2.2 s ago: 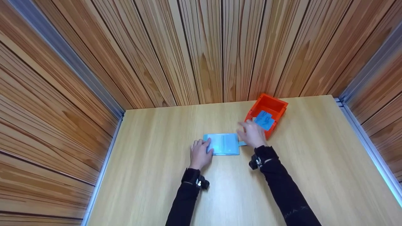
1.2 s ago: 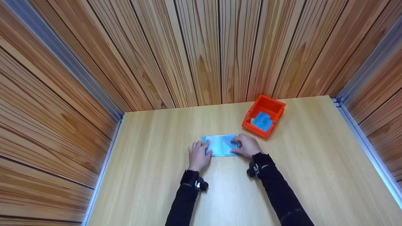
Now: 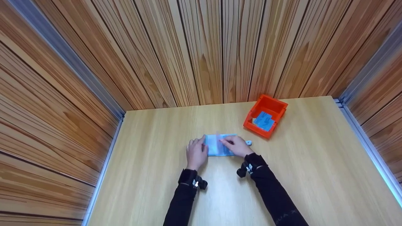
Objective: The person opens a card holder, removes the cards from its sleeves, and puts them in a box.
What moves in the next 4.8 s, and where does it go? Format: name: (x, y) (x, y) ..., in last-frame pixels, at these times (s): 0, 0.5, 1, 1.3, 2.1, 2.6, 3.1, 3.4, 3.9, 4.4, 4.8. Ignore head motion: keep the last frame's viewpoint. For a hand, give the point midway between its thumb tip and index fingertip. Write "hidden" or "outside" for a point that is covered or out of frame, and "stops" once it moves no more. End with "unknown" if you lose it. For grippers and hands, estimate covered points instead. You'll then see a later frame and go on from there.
shiny blue card: hidden (229, 144) (229, 144) (229, 144) (230, 145) (229, 145) (228, 144) (228, 145) (219, 144) (214, 144) (214, 143)
left hand: (210, 141) (212, 142) (215, 143) (215, 144) (224, 144) (225, 143) (226, 145) (226, 144) (219, 143) (211, 144) (212, 143)
right hand: (223, 142) (222, 146) (230, 142) (236, 144) stops

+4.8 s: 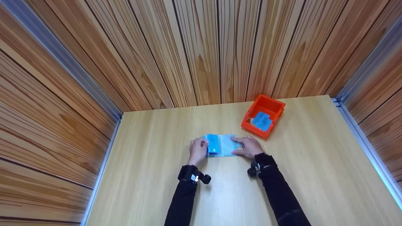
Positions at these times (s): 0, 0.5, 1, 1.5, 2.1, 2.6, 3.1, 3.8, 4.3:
shiny blue card: (212, 144) (220, 139) (228, 136) (228, 136) (240, 127) (257, 117) (265, 118) (263, 121) (261, 121)
left hand: (210, 143) (217, 140) (224, 137) (225, 138) (214, 142) stops
right hand: (234, 145) (236, 142) (237, 136) (236, 135) (247, 126) (265, 119) (272, 120) (272, 123) (273, 125)

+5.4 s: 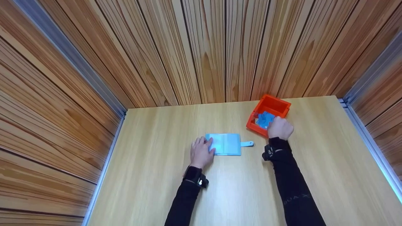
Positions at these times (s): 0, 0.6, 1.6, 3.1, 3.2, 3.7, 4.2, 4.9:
right hand: (276, 125) (251, 120) (234, 143) (233, 142) (233, 140) (235, 139) (228, 131) (221, 137)

